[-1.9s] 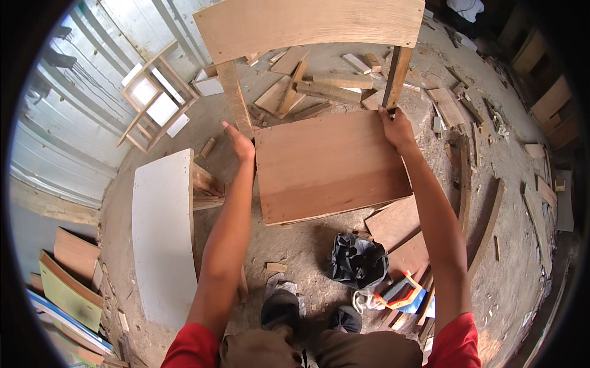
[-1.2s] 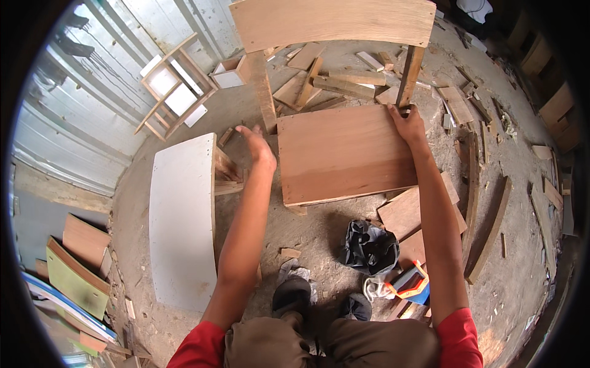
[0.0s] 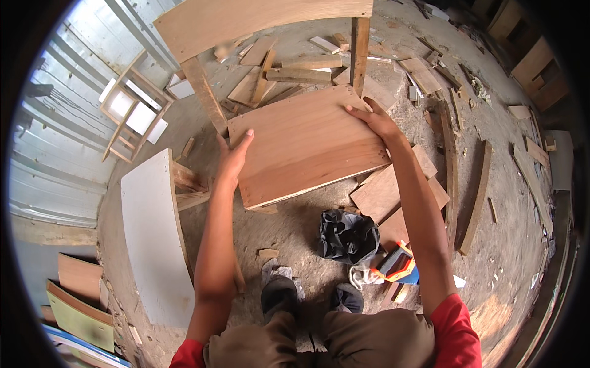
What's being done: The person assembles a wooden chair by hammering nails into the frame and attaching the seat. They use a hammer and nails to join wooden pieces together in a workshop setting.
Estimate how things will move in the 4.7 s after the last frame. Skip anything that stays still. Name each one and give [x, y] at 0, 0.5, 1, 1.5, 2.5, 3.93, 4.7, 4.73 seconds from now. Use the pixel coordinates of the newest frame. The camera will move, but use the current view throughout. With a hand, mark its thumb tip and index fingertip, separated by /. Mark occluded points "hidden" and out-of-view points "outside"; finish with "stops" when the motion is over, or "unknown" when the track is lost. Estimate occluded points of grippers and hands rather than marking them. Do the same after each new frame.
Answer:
wooden chair with plywood seat: [307, 143] [305, 139] [304, 141] [307, 140] [305, 136] [287, 133] stops
left hand: [254, 131]/[219, 139] [253, 132]/[219, 138] [173, 125]/[201, 122] [214, 120]/[217, 120] [210, 123]/[226, 111] [255, 82]/[245, 80] [246, 83]/[238, 72] [249, 82]/[242, 71]
right hand: [347, 108]/[364, 102] [344, 109]/[365, 100] [346, 80]/[374, 72] [351, 81]/[363, 80] [357, 84]/[367, 82] [317, 142]/[319, 141] [311, 42]/[315, 23] [303, 39]/[307, 22]

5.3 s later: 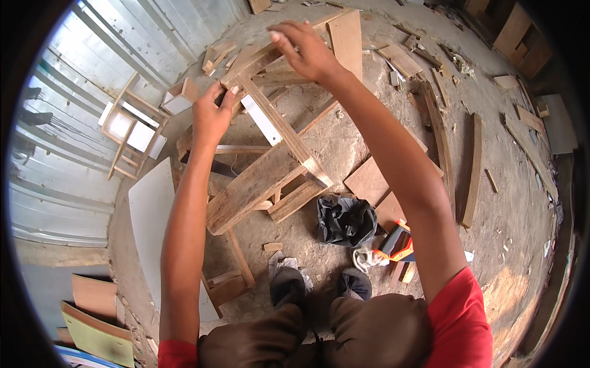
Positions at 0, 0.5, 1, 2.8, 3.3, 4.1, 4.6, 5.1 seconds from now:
wooden chair with plywood seat: [275, 124] [291, 125] [284, 127] [279, 122] [274, 122] [275, 118] [292, 124] [292, 124]
small metal nail: hidden hidden hidden hidden hidden [365, 193] [361, 150] [279, 80]
left hand: [231, 91]/[228, 84] [248, 84]/[242, 83] [252, 80]/[238, 66] [339, 165]/[337, 158] [340, 166]/[337, 159] [342, 162]/[346, 151] [359, 159]/[358, 140] [280, 85]/[277, 83]
right hand: [273, 39]/[273, 31] [377, 134]/[372, 132] [374, 180]/[370, 177] [354, 219]/[351, 217] [343, 220]/[339, 217] [374, 187]/[364, 188] [367, 162]/[369, 140] [426, 229]/[434, 230]

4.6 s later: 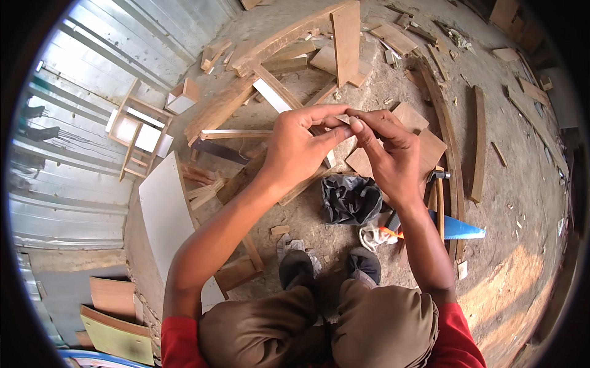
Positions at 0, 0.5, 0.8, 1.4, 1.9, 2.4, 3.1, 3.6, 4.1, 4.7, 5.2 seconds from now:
claw hammer with wooden handle: [440, 200] [439, 195] [446, 186] [402, 135] outside [208, 13] [213, 14] [208, 3] [205, 37] [209, 17] [216, 33]
small metal nail: [347, 121] [263, 65] [236, 51] [235, 57] [242, 70] [245, 70] [248, 71] hidden hidden hidden hidden
left hand: [345, 129]/[344, 111] [264, 69]/[263, 68] [233, 53]/[234, 50] [233, 59]/[233, 56] [241, 73]/[239, 72] [244, 74]/[242, 72] [246, 76]/[245, 73] [252, 72]/[241, 63] [258, 81]/[250, 87] stops
right hand: [353, 130]/[354, 109] [435, 206]/[443, 208] [441, 195]/[442, 203] [406, 155]/[396, 162] [292, 35]/[300, 37] [269, 47]/[282, 46] [272, 55]/[286, 51] [273, 60]/[282, 47] [269, 78]/[277, 66] [267, 67]/[283, 69] [274, 73]/[293, 73]

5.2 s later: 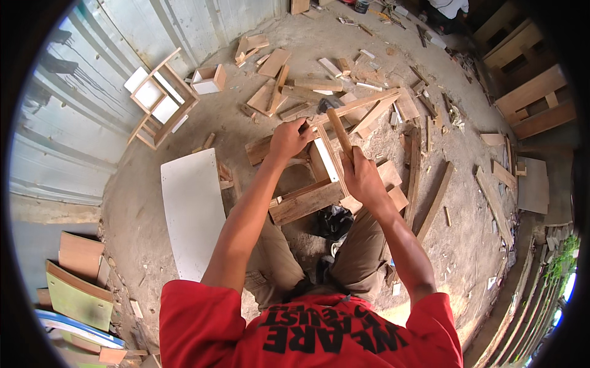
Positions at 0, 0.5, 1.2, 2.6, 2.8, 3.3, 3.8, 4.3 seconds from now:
claw hammer with wooden handle: [339, 132] [359, 110] [363, 102] [351, 105] [330, 141] [348, 111] [339, 128] [339, 132]
right hand: [343, 154]/[351, 156] [347, 147]/[352, 147] [352, 141]/[357, 146] [345, 143]/[351, 146] [338, 159]/[346, 159] [343, 148]/[352, 149] [339, 159]/[346, 161] [343, 154]/[351, 156]

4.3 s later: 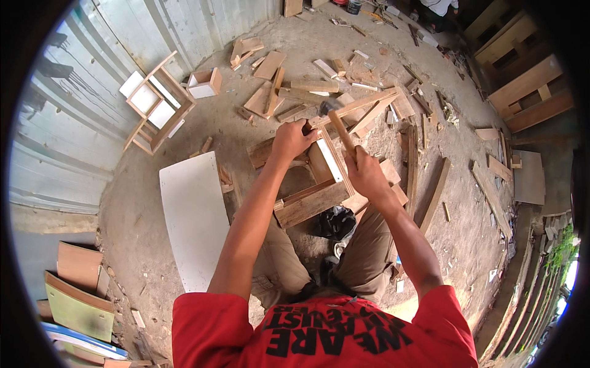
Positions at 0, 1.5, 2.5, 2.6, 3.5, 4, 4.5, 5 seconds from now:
wooden chair with plywood seat: [328, 159] [324, 160] [303, 164] [300, 163] [341, 173] [340, 142] [296, 157] [273, 153]
claw hammer with wooden handle: [341, 132] [357, 125] [372, 235] stops
left hand: [320, 132]/[303, 130] [319, 131]/[301, 120] [270, 118]/[263, 109] [243, 116]/[242, 103] [259, 125]/[283, 126] [198, 111]/[226, 104] [270, 133]/[259, 134] [237, 143]/[227, 141]
right hand: [346, 153]/[353, 154] [361, 150]/[366, 160] [355, 180]/[358, 176] [363, 157]/[351, 157] [389, 166]/[365, 165] [413, 157]/[392, 155] [336, 139]/[333, 149] [336, 142]/[329, 151]

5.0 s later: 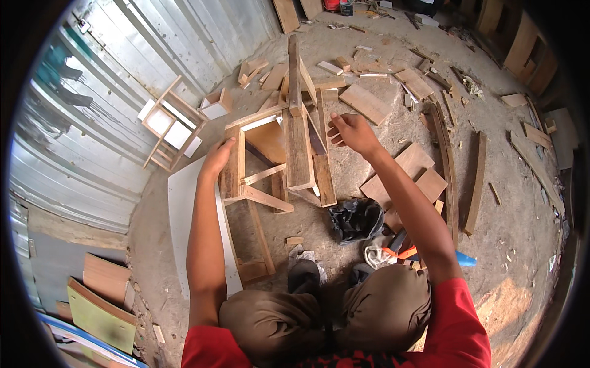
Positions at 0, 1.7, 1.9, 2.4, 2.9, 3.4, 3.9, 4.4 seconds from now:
left hand: [233, 138]/[228, 141] [278, 104]/[274, 104] [273, 105]/[270, 105] unknown
right hand: [333, 115]/[332, 131] [355, 224]/[351, 218] [354, 227]/[349, 223] [360, 221]/[357, 219] [366, 219]/[365, 212] [363, 236]/[360, 223] [365, 229]/[361, 220] [361, 226]/[360, 218]

